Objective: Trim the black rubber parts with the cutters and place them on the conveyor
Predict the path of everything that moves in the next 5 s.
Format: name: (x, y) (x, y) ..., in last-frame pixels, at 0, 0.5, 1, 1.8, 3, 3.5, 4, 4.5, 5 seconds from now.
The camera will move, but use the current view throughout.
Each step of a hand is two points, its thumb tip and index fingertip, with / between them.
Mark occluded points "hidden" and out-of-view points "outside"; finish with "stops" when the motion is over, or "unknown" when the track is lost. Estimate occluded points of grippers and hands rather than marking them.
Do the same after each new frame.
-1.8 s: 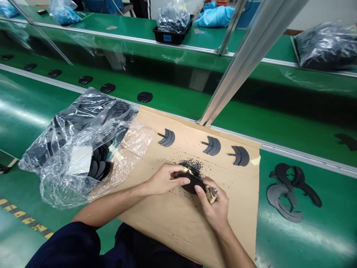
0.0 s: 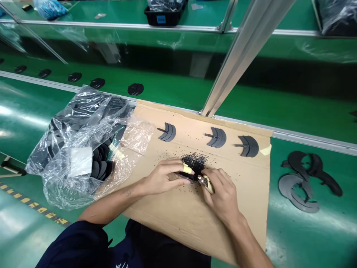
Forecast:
cutters with yellow-taped handles: (205, 182) (203, 183) (204, 181) (210, 192) (205, 184) (206, 186) (209, 179) (219, 190) (211, 183)
black oval rubber part: (188, 176) (188, 178) (187, 178) (192, 179) (193, 185) (193, 186) (196, 182) (194, 185) (197, 97)
left hand: (192, 181)/(195, 174) (192, 184)/(195, 177) (192, 184)/(196, 175) (189, 176)/(192, 166) (189, 182)/(197, 179) (188, 184)/(195, 180) (189, 178)/(196, 172) (197, 174)/(201, 175) (192, 96)/(193, 97)
right hand: (204, 177)/(198, 172) (203, 178)/(198, 172) (205, 175)/(201, 176) (200, 182)/(198, 180) (206, 178)/(199, 171) (205, 178)/(198, 177) (211, 178)/(203, 167) (207, 181)/(205, 180) (208, 178)/(205, 171)

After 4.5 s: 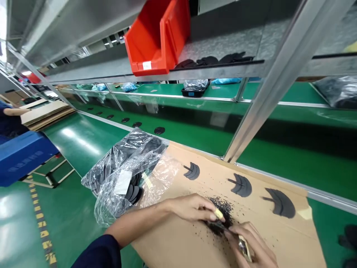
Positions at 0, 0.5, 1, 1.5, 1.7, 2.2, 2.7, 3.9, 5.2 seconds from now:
cutters with yellow-taped handles: (244, 247) (234, 239) (227, 239) (231, 238) (231, 238) (231, 241) (232, 241) (231, 242) (229, 239)
black oval rubber part: (218, 224) (216, 151) (205, 148) stops
curved black rubber part with stem: (192, 171) (192, 171) (192, 171) (192, 171) (192, 171) (200, 183) (211, 220) (218, 227) (211, 222)
clear plastic bag of black discs: (127, 173) (127, 173) (127, 173) (127, 173) (127, 173) (127, 173) (127, 168) (126, 167) (126, 165)
handful of black rubber discs: hidden hidden hidden hidden hidden hidden hidden (145, 162) (162, 180)
left hand: (218, 221)/(223, 226) (211, 147)/(212, 148) (186, 165)/(189, 166) (205, 155)/(204, 151) (199, 153)/(200, 151) (191, 176)/(191, 176) (168, 177)/(170, 179) (144, 150)/(143, 145) (143, 158)/(137, 157)
right hand: (230, 233)/(228, 230) (231, 232)/(227, 221) (226, 232)/(220, 219) (227, 229)/(222, 218) (227, 230)/(223, 218) (225, 231)/(222, 216) (225, 233)/(218, 226) (225, 234)/(218, 225) (219, 229)/(217, 227)

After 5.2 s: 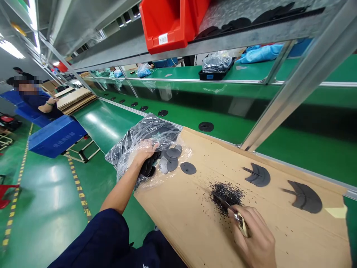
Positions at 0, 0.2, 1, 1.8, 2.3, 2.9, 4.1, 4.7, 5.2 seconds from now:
cutters with yellow-taped handles: (240, 222) (237, 221) (236, 221) (262, 229) (256, 228) (271, 228) (254, 228) (251, 228) (253, 237)
curved black rubber part with stem: (223, 203) (220, 203) (220, 202) (236, 209) (230, 213) (248, 207) (233, 208) (227, 219) (227, 216)
black rubber disc: hidden hidden hidden (202, 172) (223, 200) (217, 187) (222, 199) (221, 209) (219, 208)
left hand: (158, 143)/(152, 142) (163, 147)/(158, 145) (174, 148)/(172, 156) (206, 175)/(206, 174) (225, 194)/(229, 198) (219, 184)/(217, 177) (224, 197)/(221, 196) (229, 212)/(232, 203) (231, 214)/(233, 209)
right hand: (231, 212)/(228, 210) (229, 213)/(226, 210) (228, 212)/(224, 207) (241, 212)/(243, 220) (238, 213)/(236, 216) (251, 208)/(255, 222) (235, 212)/(233, 211) (233, 212)/(233, 214) (234, 218)/(234, 216)

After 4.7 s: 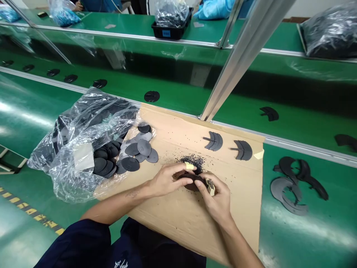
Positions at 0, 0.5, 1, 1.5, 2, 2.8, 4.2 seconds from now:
cutters with yellow-taped handles: (210, 186) (212, 194) (205, 191) (210, 191) (200, 183) (200, 180) (209, 190)
curved black rubber part with stem: (193, 182) (192, 181) (189, 181) (190, 179) (187, 179) (187, 182) (188, 173)
black rubber disc: (187, 178) (185, 178) (184, 179) (183, 177) (181, 178) (182, 182) (183, 171)
left hand: (193, 179)/(196, 169) (194, 182)/(197, 175) (192, 184)/(194, 175) (192, 180)/(193, 172) (192, 186)/(193, 178) (194, 187)/(197, 180) (186, 172)/(191, 167)
right hand: (197, 178)/(197, 179) (198, 182)/(197, 182) (195, 183)/(191, 182) (197, 182)/(196, 181) (199, 179)/(192, 172) (206, 176)/(198, 171) (199, 186)/(198, 172)

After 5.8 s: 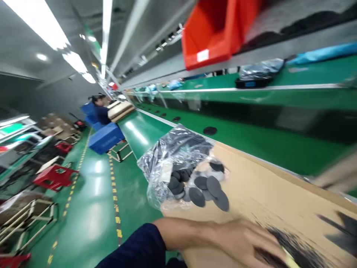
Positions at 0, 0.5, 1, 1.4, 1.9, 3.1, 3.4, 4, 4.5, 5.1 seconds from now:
curved black rubber part with stem: (272, 260) (267, 231) (276, 180) (292, 156) (261, 149) stops
black rubber disc: (266, 256) (261, 231) (268, 181) (286, 155) (256, 148) stops
black rubber disc: hidden hidden hidden hidden hidden (251, 213) (255, 214) (243, 201) (277, 260) (273, 250)
left hand: outside/(278, 267) (289, 254)/(278, 230) (266, 167)/(265, 182) (290, 157)/(286, 154) (259, 158)/(260, 157) (258, 210)/(251, 205) (254, 213)/(257, 204) (245, 204)/(260, 207) outside outside/(293, 262)

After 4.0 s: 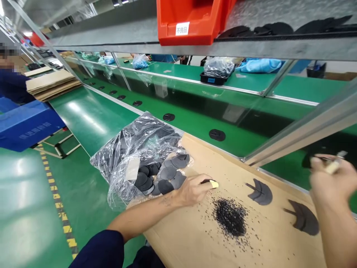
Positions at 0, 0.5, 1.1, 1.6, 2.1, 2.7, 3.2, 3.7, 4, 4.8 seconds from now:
cutters with yellow-taped handles: (334, 164) (279, 252) (275, 252) (264, 257) (269, 256) (267, 256) (267, 256) (270, 257) (271, 258) (275, 262)
black rubber disc: (206, 182) (227, 222) (226, 217) (223, 220) (219, 203) (221, 208) (218, 198) (225, 205) (223, 202) (227, 213)
curved black rubber part with stem: (313, 161) outside (260, 249) (253, 244) (264, 245) (263, 249) (262, 249) (267, 251) (268, 250) (290, 263)
left hand: (208, 185)/(217, 185) (243, 240)/(233, 228) (243, 231)/(235, 220) (242, 228)/(232, 228) (227, 202)/(218, 178) (232, 206)/(232, 205) (221, 194)/(228, 198) (233, 205)/(224, 196) (231, 203)/(222, 195) (229, 216)/(223, 200)
right hand: (311, 149)/(307, 151) (258, 243)/(245, 227) (248, 232)/(246, 226) (240, 239)/(239, 233) (247, 237)/(245, 235) (244, 238)/(242, 233) (245, 239)/(242, 232) (247, 236)/(244, 232) (247, 236)/(244, 231) (253, 239)/(247, 234)

